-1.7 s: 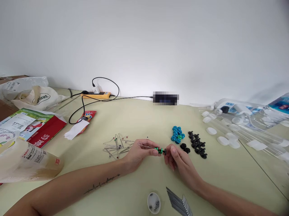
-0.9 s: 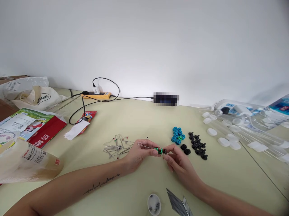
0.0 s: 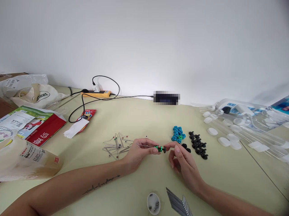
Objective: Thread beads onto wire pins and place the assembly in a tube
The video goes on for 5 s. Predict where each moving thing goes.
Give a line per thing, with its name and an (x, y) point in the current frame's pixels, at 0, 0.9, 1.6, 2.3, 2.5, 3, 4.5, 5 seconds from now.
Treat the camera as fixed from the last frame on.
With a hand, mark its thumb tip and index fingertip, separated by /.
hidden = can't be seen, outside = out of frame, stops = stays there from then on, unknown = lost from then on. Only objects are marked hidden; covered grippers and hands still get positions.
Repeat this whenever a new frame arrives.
right hand: (174, 147)/(165, 148) (171, 147)/(165, 157) (165, 152)/(166, 159) (164, 153)/(167, 157) (165, 153)/(167, 160) (164, 154)/(168, 160) (164, 153)/(167, 160) (166, 152)/(168, 165)

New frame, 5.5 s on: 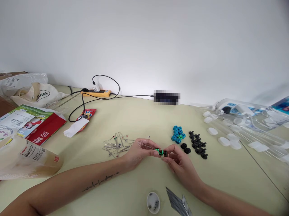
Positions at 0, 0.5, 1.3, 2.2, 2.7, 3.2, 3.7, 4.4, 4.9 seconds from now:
right hand: (164, 154)/(167, 159) (164, 153)/(167, 163) (166, 151)/(170, 166) (165, 151)/(167, 164) (165, 152)/(167, 161) (164, 154)/(166, 159) (164, 154)/(166, 158) (164, 153)/(165, 157) (163, 154)/(166, 159)

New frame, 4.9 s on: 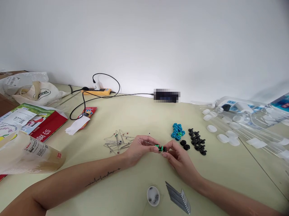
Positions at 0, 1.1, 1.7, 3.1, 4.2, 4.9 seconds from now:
left hand: (160, 150)/(159, 145) (160, 151)/(160, 145) (160, 149)/(160, 144) (160, 147)/(161, 146) (159, 145)/(161, 147) (158, 143)/(159, 145)

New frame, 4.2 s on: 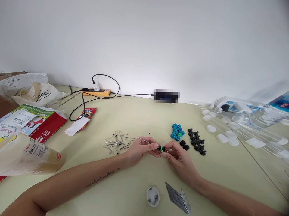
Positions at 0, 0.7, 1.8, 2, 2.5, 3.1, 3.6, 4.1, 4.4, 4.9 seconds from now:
right hand: (163, 152)/(165, 154) (166, 148)/(164, 154) (171, 145)/(162, 143) (171, 145)/(162, 144) (171, 145)/(163, 144) (166, 147)/(165, 158) (165, 148)/(165, 154) (168, 146)/(164, 150) (168, 146)/(163, 149) (165, 149)/(163, 153)

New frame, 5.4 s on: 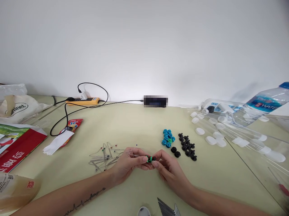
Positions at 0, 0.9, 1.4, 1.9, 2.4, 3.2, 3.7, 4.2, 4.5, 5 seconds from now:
left hand: (149, 159)/(150, 159) (148, 158)/(150, 158) (148, 158)/(149, 159) (147, 158)/(148, 160) (145, 155)/(149, 159) stops
right hand: (153, 161)/(154, 165) (153, 161)/(153, 162) (155, 159)/(156, 171) (152, 162)/(155, 167) (153, 160)/(155, 168) (159, 155)/(152, 157) (159, 155)/(153, 157) (160, 155)/(152, 156) stops

